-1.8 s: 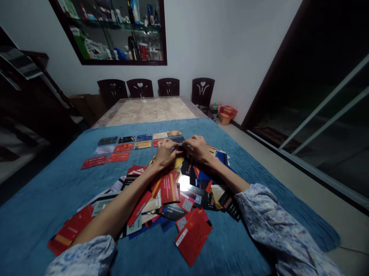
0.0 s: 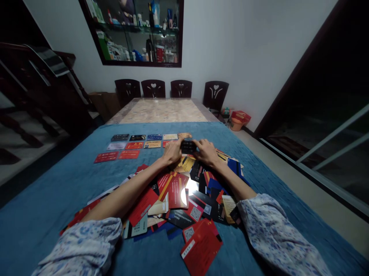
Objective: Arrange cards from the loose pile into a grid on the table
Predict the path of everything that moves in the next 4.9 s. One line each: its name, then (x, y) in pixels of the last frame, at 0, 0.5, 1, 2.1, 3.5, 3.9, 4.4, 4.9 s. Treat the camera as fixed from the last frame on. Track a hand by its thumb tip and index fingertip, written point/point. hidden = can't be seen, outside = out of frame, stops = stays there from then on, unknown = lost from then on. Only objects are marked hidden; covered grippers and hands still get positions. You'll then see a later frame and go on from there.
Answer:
black card with white text: (189, 146) (187, 147) (181, 152) (152, 153) (119, 142) (116, 140) stops
left hand: (179, 150)/(184, 141) (178, 154)/(183, 141) (174, 157)/(179, 146) (146, 158)/(154, 150) (116, 150)/(124, 141) (113, 146)/(120, 140) (113, 144)/(120, 140) (113, 143)/(119, 142)
right hand: (196, 152)/(192, 141) (193, 153)/(191, 141) (189, 157)/(187, 146) (162, 159)/(163, 150) (129, 149)/(134, 142) (127, 145)/(129, 138) stops

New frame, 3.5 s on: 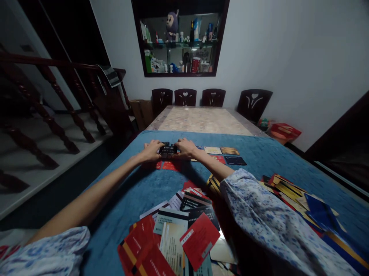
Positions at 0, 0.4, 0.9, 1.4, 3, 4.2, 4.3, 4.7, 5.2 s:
black card with white text: (168, 150) (163, 146) stops
gold card: hidden hidden hidden hidden hidden (219, 185) (219, 185) (220, 185) (212, 179)
left hand: (159, 156)/(166, 147) (155, 151)/(160, 145) (154, 148)/(160, 145) (154, 148)/(158, 147) (154, 149)/(160, 141) (198, 178)/(206, 176) (202, 186)/(218, 184) (202, 188)/(222, 184) (200, 181)/(207, 180)
right hand: (172, 157)/(175, 150) (168, 152)/(170, 144) (166, 149)/(169, 144) (167, 149)/(167, 145) (178, 149)/(175, 146) (221, 171)/(217, 173) (225, 175)/(221, 176) (222, 178)/(220, 177) (215, 184)/(214, 180)

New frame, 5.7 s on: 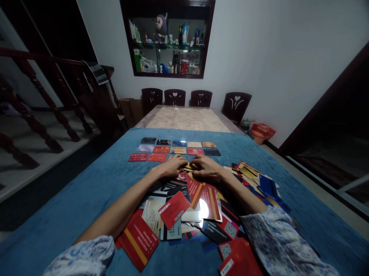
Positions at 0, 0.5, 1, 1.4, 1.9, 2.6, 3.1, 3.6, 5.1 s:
gold card: (188, 166) (187, 164) (188, 159) (187, 159) (186, 159) (187, 157) (193, 155) (203, 150) (209, 142)
left hand: (183, 169)/(188, 168) (181, 164)/(182, 168) (178, 160)/(186, 159) (178, 161)/(185, 157) (179, 163)/(184, 155) (181, 163)/(185, 154) (186, 161)/(188, 153) (197, 155)/(197, 151) (203, 146)/(203, 146)
right hand: (194, 172)/(192, 170) (192, 164)/(191, 168) (195, 159)/(191, 157) (195, 160)/(192, 156) (195, 160)/(190, 154) (193, 163)/(191, 154) (197, 162)/(196, 153) (209, 156)/(207, 151) (215, 146)/(212, 145)

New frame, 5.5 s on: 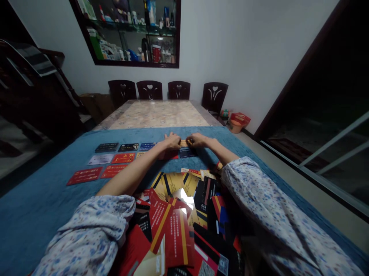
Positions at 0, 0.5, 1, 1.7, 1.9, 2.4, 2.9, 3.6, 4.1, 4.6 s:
blue card with white text: hidden hidden hidden hidden hidden (244, 180) (244, 181) (237, 179) (237, 175) (234, 173)
left hand: (178, 148)/(178, 147) (178, 148)/(179, 147) (180, 144)/(183, 142) (195, 159)/(200, 162) (203, 167)/(206, 168) (229, 192)/(238, 189) (230, 193)/(239, 192) (233, 188)/(230, 186) (228, 173)/(230, 178) (224, 175)/(233, 169)
right hand: (192, 146)/(187, 144) (192, 146)/(186, 144) (194, 145)/(189, 141) (220, 157)/(213, 158) (227, 162)/(221, 163) (252, 177)/(241, 175) (253, 183)/(237, 176) (247, 185)/(236, 176) (251, 174)/(242, 171) (250, 178)/(239, 169)

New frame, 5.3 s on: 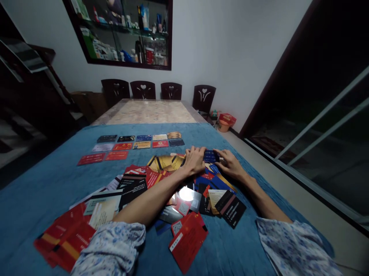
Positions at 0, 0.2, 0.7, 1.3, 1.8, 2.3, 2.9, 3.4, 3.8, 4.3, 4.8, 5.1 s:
blue card with white text: (210, 156) (210, 156) (209, 156) (200, 155) (187, 154) (175, 150) (159, 144) (148, 138) (143, 135) stops
left hand: (202, 161)/(206, 151) (202, 161)/(205, 151) (201, 162)/(203, 153) (192, 160)/(195, 153) (180, 160)/(183, 153) (167, 157)/(171, 150) (152, 150)/(157, 145) (146, 146)/(149, 139) (138, 142)/(143, 137) (136, 142)/(141, 140) stops
right hand: (216, 162)/(211, 150) (216, 162)/(211, 150) (213, 162)/(209, 151) (205, 162)/(201, 150) (193, 160)/(190, 151) (182, 157)/(179, 148) (167, 152)/(165, 142) (158, 145)/(155, 139) (152, 140)/(152, 136) (151, 141)/(150, 138) stops

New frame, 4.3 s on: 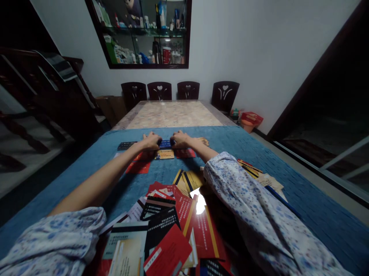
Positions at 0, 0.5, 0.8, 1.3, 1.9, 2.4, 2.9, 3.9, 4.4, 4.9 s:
blue card with white text: (165, 143) (166, 144) (165, 145) (167, 144) (170, 144) (175, 147) stops
cream card: (271, 182) (271, 182) (271, 182) (271, 182) (271, 182) hidden hidden (263, 175) (252, 173) (251, 173)
left hand: (157, 149)/(161, 146) (156, 150)/(163, 147) (156, 149)/(162, 147) (155, 147)/(163, 144) (160, 142)/(165, 141) (171, 142)/(173, 145) (192, 154)/(196, 155) (249, 182)/(260, 181) (243, 178)/(245, 178) (249, 179)/(243, 177)
right hand: (173, 147)/(171, 144) (174, 149)/(172, 145) (173, 148)/(171, 145) (174, 148)/(171, 145) (178, 144)/(172, 142) (199, 144)/(195, 146) (226, 153)/(221, 154) (266, 174)/(259, 172) (264, 178)/(253, 172) (259, 178)/(252, 172)

